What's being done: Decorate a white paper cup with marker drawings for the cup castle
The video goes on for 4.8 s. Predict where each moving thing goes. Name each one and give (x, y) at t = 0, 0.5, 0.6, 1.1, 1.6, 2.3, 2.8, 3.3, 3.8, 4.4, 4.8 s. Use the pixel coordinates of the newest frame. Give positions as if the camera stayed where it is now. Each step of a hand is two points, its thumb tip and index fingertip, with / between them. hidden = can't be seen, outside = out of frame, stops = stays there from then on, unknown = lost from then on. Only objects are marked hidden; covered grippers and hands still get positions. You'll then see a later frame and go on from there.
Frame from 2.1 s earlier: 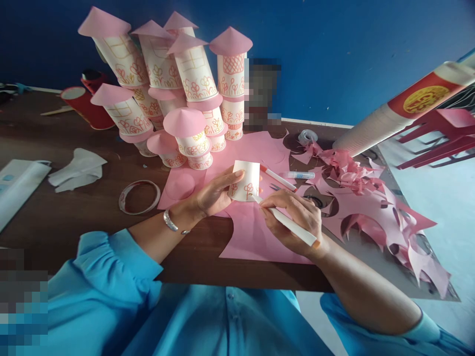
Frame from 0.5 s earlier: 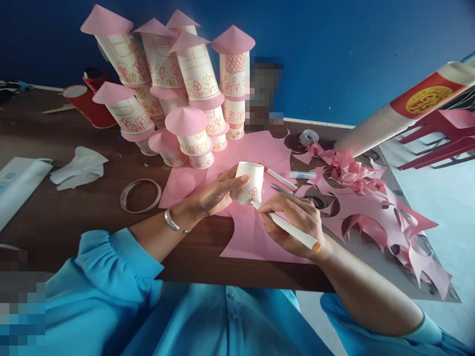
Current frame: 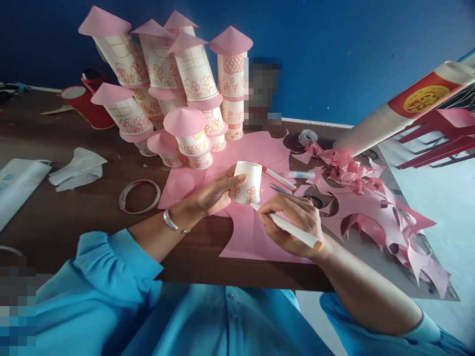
left hand: (248, 175)/(262, 171) (242, 166)/(258, 169) (244, 169)/(257, 171) (248, 174)/(259, 172) (249, 173)/(257, 174) (249, 174)/(261, 170) (254, 179)/(263, 172) (254, 179)/(263, 170) (245, 169)/(255, 163) (247, 171)/(258, 171) (248, 172)/(258, 169)

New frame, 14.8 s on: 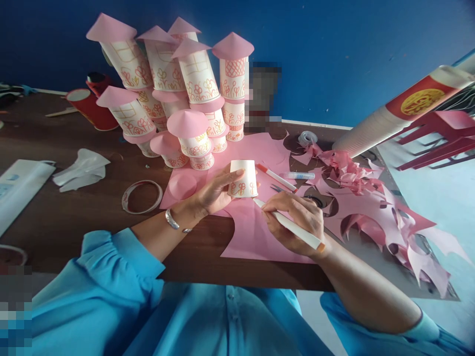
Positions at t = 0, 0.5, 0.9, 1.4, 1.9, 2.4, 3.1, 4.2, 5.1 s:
left hand: (245, 171)/(253, 170) (247, 171)/(257, 169) (248, 172)/(257, 168) (250, 174)/(258, 168) (253, 177)/(262, 171) stops
right hand: (266, 206)/(265, 215) (264, 208)/(262, 215) (265, 205)/(263, 214) (264, 206)/(261, 213) (267, 202)/(263, 206) (266, 200)/(263, 205) (265, 205)/(262, 213) (267, 208)/(263, 214) (264, 204)/(263, 209)

